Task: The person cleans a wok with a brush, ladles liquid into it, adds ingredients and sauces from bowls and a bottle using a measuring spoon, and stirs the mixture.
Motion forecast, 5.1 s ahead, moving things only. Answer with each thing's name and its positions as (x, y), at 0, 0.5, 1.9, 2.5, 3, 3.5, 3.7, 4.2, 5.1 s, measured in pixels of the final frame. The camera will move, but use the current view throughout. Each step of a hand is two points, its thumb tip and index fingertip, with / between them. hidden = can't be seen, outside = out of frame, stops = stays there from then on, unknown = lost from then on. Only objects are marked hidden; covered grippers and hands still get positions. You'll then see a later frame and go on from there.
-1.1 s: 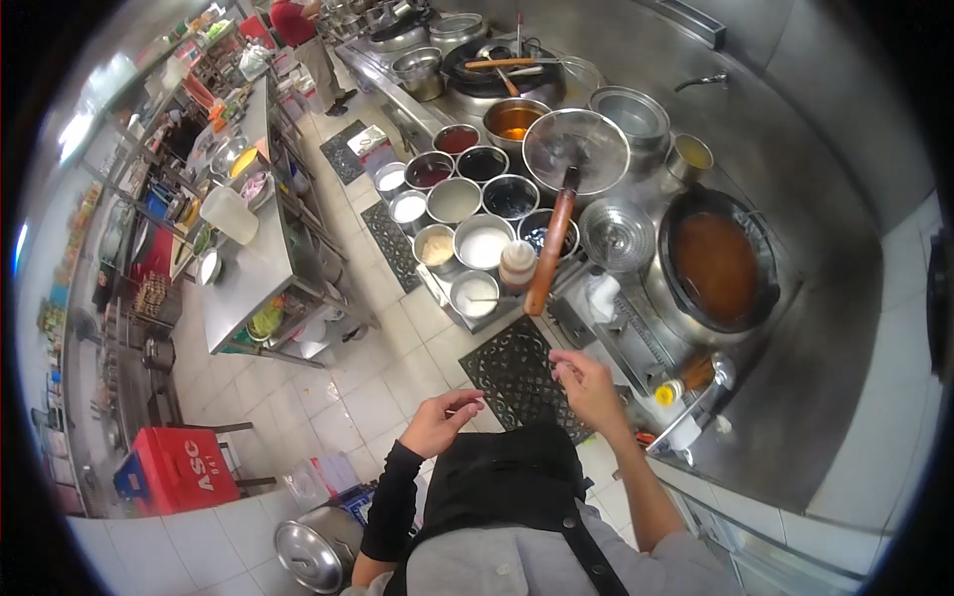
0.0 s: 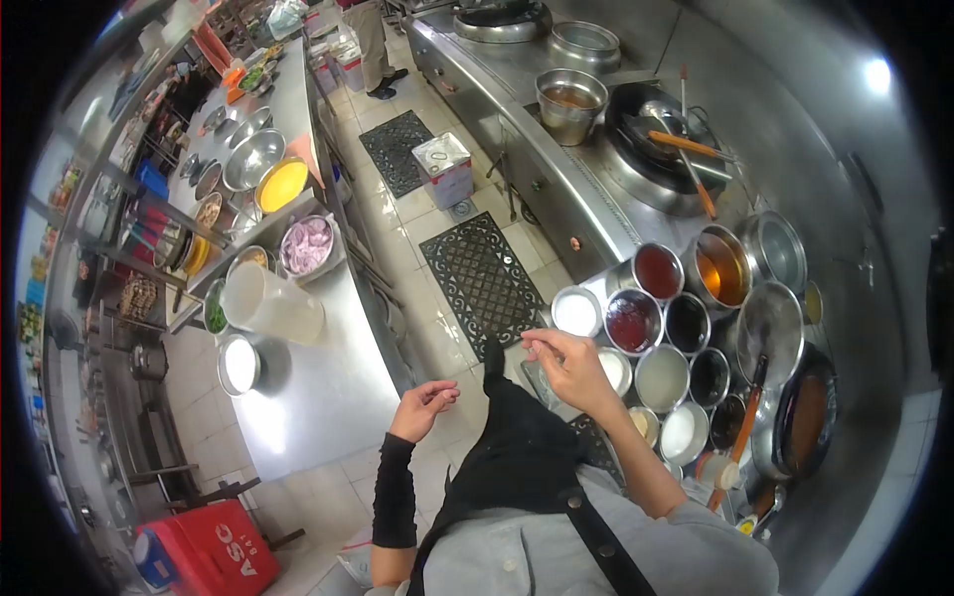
long metal wok spatula with wooden grip: (684, 101) (684, 101) (694, 88) (771, 73) (804, 240) (772, 256) (770, 255) (764, 268) (759, 233)
left hand: (448, 392)/(453, 385) (393, 258)/(400, 260) (447, 148)/(445, 155) (468, 152)/(472, 155) (463, 170)/(468, 177) (494, 172)/(495, 177) (488, 175)/(489, 180) (471, 180)/(471, 182) (500, 156)/(503, 160)
right hand: (538, 348)/(529, 338) (436, 128)/(429, 125) (689, 52)/(697, 55) (781, 29)/(782, 35) (833, 221)/(832, 229) (785, 250)/(782, 252) (768, 239)/(764, 243) (756, 245)/(752, 252) (751, 205)/(750, 204)

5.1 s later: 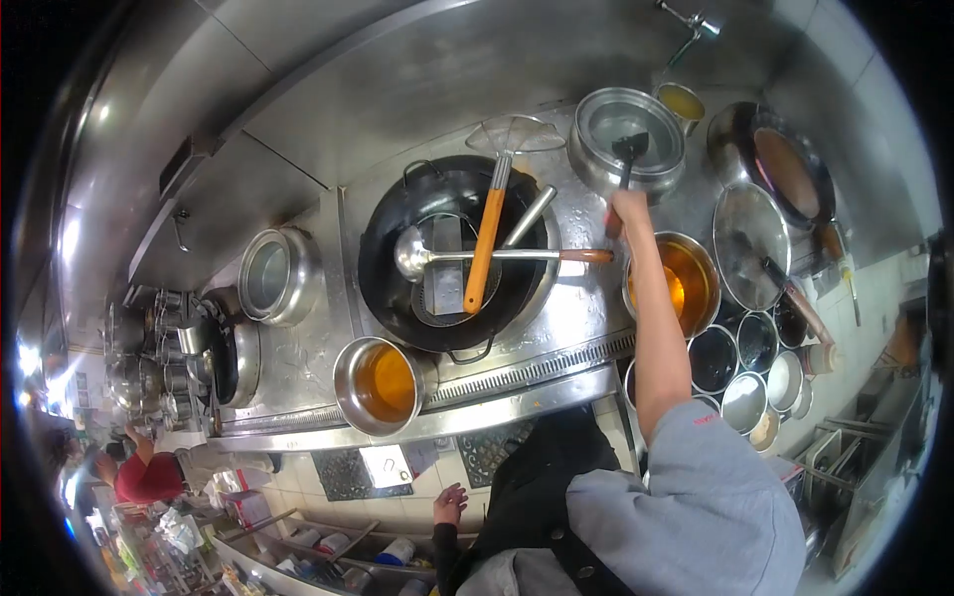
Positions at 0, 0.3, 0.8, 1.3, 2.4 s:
long metal wok spatula with wooden grip: (625, 176) (628, 165) (647, 178) (666, 163) (641, 178)
left hand: (457, 491)/(457, 483) (463, 496)/(466, 486) (461, 489)/(461, 477) (467, 479)/(467, 471) (473, 505)/(474, 500)
right hand: (612, 196)/(609, 196) (634, 201)/(633, 205) (641, 199)/(642, 203) (658, 185)/(657, 193) (649, 219)/(644, 220)

